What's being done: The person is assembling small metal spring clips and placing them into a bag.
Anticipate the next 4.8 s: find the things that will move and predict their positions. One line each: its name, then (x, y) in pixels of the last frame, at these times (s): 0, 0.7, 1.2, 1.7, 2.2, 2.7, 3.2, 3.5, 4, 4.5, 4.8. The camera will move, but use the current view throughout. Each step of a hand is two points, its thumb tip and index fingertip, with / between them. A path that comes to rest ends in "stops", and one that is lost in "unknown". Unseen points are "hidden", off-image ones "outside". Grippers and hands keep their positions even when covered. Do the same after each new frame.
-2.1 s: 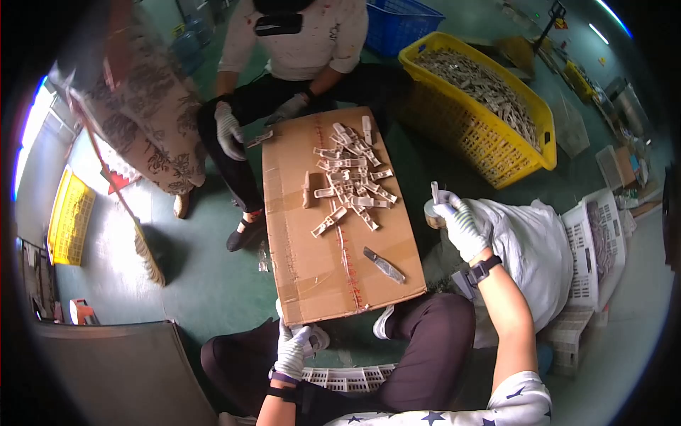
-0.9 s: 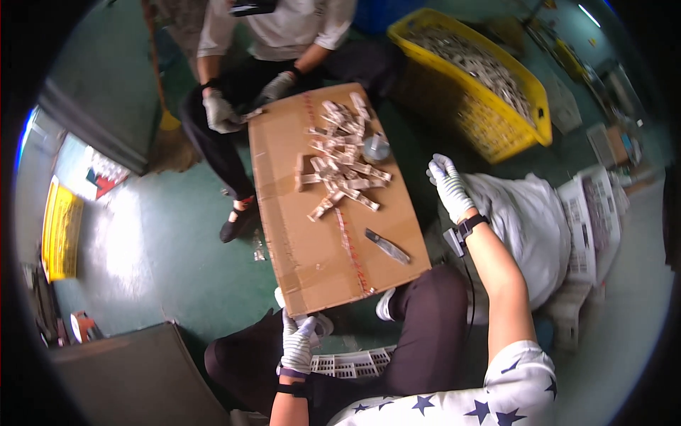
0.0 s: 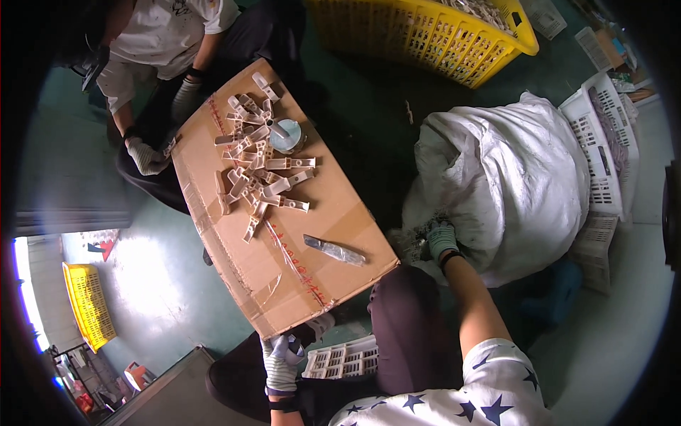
round metal cap with stem: hidden (425, 176) (363, 166) (294, 159) stops
round metal cap with stem: hidden hidden hidden hidden hidden hidden hidden hidden (449, 202) (375, 187) (280, 223)
round metal cap with stem: hidden hidden hidden hidden hidden hidden hidden hidden (449, 219) (411, 255) (323, 258)
left hand: (286, 339)/(272, 324) (288, 336)/(272, 319) (297, 329)/(273, 311) (295, 331)/(272, 313) (286, 340)/(269, 322) (278, 341)/(266, 327) (281, 338)/(270, 325) (285, 336)/(274, 323) (285, 336)/(271, 320) (292, 324)/(272, 308) (296, 321)/(275, 304)
right hand: (429, 239)/(430, 234) (443, 196)/(443, 185) (312, 127)/(319, 124) (296, 158)/(303, 141) (410, 189)/(403, 194) (429, 243)/(436, 235) (418, 247)/(424, 232) (425, 233)/(434, 227) (448, 223)/(446, 200) (441, 246)/(418, 152) (330, 235)/(311, 193)

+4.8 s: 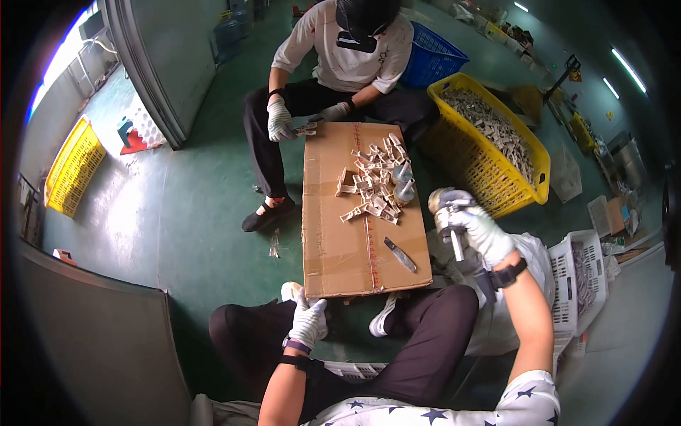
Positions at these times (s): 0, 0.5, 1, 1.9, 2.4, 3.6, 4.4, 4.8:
round metal cap with stem: (442, 200) (415, 209) stops
round metal cap with stem: (450, 223) (414, 226) (423, 224) (415, 234) stops
right hand: (451, 218)/(448, 201) (408, 215)/(408, 213) (421, 213)/(422, 217) (406, 230)/(418, 226) (411, 238)/(424, 211) (359, 303)/(365, 289) (338, 289)/(358, 281) (350, 300)/(360, 285)

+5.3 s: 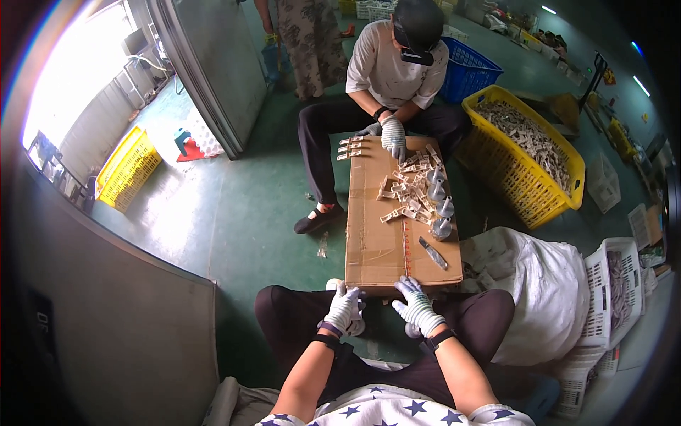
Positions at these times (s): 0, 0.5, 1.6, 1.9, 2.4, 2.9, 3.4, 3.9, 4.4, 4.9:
right hand: (396, 303)/(398, 284) (394, 303)/(396, 285) (393, 304)/(395, 286) (393, 304)/(396, 286) (402, 292)/(400, 278) (485, 118)/(494, 103) (501, 119)/(510, 105) (359, 117)/(347, 125) (430, 97)/(438, 96) (411, 222)/(412, 207)

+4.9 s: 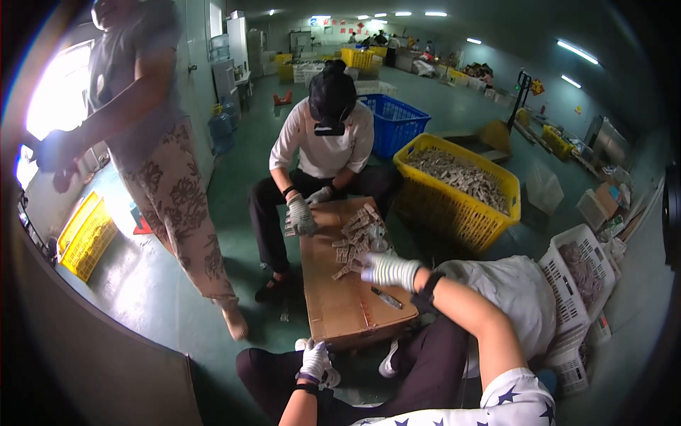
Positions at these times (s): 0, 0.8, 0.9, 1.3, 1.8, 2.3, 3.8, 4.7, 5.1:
right hand: (360, 274)/(360, 262) (377, 334)/(373, 325) (378, 334)/(374, 325) (380, 334)/(376, 325) (379, 334)/(375, 324) (382, 335)/(378, 325) (374, 334)/(370, 326) (370, 334)/(366, 328) (369, 336)/(365, 329)

